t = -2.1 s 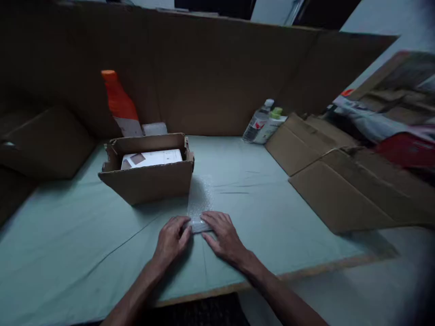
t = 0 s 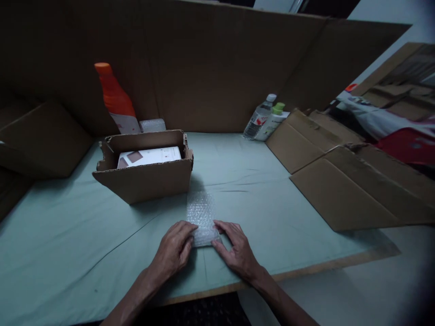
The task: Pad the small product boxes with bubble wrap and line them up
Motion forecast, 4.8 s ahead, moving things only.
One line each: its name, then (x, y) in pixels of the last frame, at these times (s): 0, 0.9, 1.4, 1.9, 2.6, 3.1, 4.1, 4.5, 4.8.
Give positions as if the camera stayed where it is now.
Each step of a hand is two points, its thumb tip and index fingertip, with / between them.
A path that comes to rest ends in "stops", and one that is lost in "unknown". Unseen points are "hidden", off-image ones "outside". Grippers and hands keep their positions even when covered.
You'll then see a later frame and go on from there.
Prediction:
bubble wrap strip: (203, 226) (204, 231) (204, 233) (206, 237) (204, 233) (203, 231) (200, 225) stops
left hand: (190, 237)/(200, 230) (190, 251)/(201, 228) (194, 247)/(202, 237) (195, 243)/(201, 234) (194, 244)/(198, 231) (195, 237)/(197, 225) (194, 234)/(195, 221) (192, 234)/(190, 217) (192, 234)/(187, 215)
right hand: (214, 238)/(214, 223) (214, 245)/(212, 229) (217, 245)/(215, 237) (217, 241)/(214, 235) (210, 244)/(208, 236) (211, 242)/(207, 231) (211, 237)/(203, 226) stops

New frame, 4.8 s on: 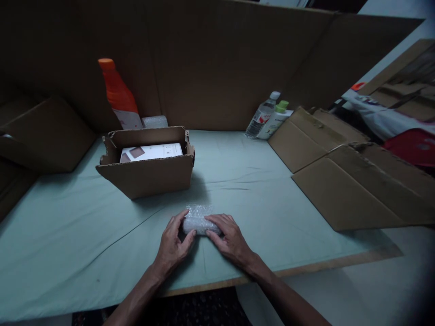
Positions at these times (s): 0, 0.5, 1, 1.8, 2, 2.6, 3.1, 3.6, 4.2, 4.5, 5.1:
bubble wrap strip: (199, 222) (199, 225) (197, 224) (202, 222) (192, 230) (187, 236) (181, 234) (181, 233) (189, 223) (204, 221) (218, 152)
left hand: (192, 229)/(188, 211) (190, 229)/(192, 217) (190, 227)/(191, 215) (188, 230)/(182, 218) (190, 234)/(189, 222) (185, 238)/(181, 232) (175, 236)/(171, 220) (162, 223)/(172, 221) (156, 214)/(160, 213) (100, 172)/(97, 159) (107, 167)/(108, 153)
right hand: (208, 230)/(203, 219) (206, 232)/(203, 217) (204, 237)/(201, 218) (210, 227)/(207, 218) (199, 240)/(197, 231) (193, 244)/(192, 234) (193, 240)/(194, 234) (191, 234)/(188, 230) (198, 221)/(199, 218) (214, 214)/(213, 208) (225, 152)/(229, 142)

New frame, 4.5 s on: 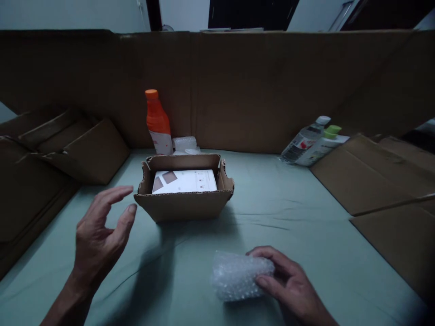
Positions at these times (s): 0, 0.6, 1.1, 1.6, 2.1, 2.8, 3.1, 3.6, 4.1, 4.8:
bubble wrap strip: (239, 276) (260, 197) (255, 157) (265, 163) (232, 160) (137, 177) (140, 187) (134, 187) stops
left hand: (134, 205)/(133, 190) (142, 200)/(145, 188) (165, 182)/(168, 182) (173, 181)/(166, 175) (166, 179)/(167, 174) (151, 194)/(152, 200) (149, 195)/(149, 202) (135, 198)/(128, 180) (157, 209)/(155, 188) (147, 231)/(135, 200)
right hand: (254, 272)/(250, 260) (277, 201)/(281, 187) (272, 164)/(276, 157) (275, 168)/(280, 163) (251, 162)/(255, 152) (153, 163)/(154, 161) (152, 179)/(156, 180) (157, 172)/(156, 169) (214, 203)/(218, 188) (206, 207)/(211, 197)

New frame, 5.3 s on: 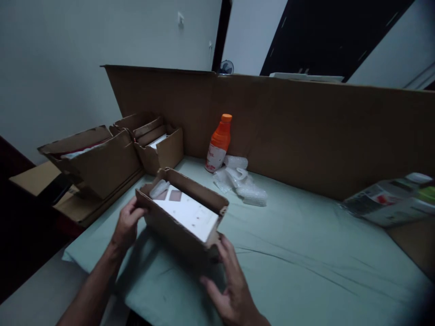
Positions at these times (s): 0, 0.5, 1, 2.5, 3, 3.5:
cardboard box with white carton: (182, 216) (166, 206) (127, 198) (147, 187) stops
left hand: (148, 207)/(152, 192) (143, 215)/(143, 206) (96, 221)/(100, 210) unknown
right hand: (207, 273)/(212, 239) (188, 246)/(185, 219) (149, 239)/(152, 204) (144, 296)/(140, 276) (391, 293)/(383, 271) outside

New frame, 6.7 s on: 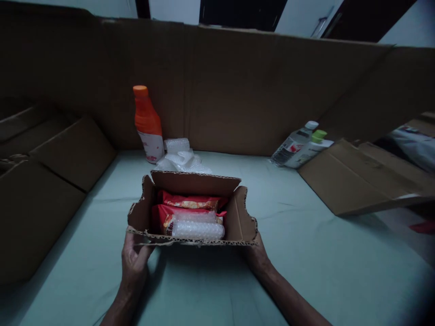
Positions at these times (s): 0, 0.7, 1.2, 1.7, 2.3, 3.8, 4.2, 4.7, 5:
cardboard box with red packets: (192, 216) (209, 231) (206, 226) (203, 223) (178, 210) (94, 163) (95, 152) (110, 163) (110, 163)
left hand: (150, 235)/(146, 222) (166, 259)/(160, 228) (17, 269)/outside (99, 276)/(101, 249) (161, 237)/(151, 224) (127, 206)/(107, 189) (127, 194)/(113, 182) (151, 237)/(149, 222) (173, 273)/(174, 251)
right hand: (239, 224)/(228, 209) (243, 239)/(232, 231) unknown

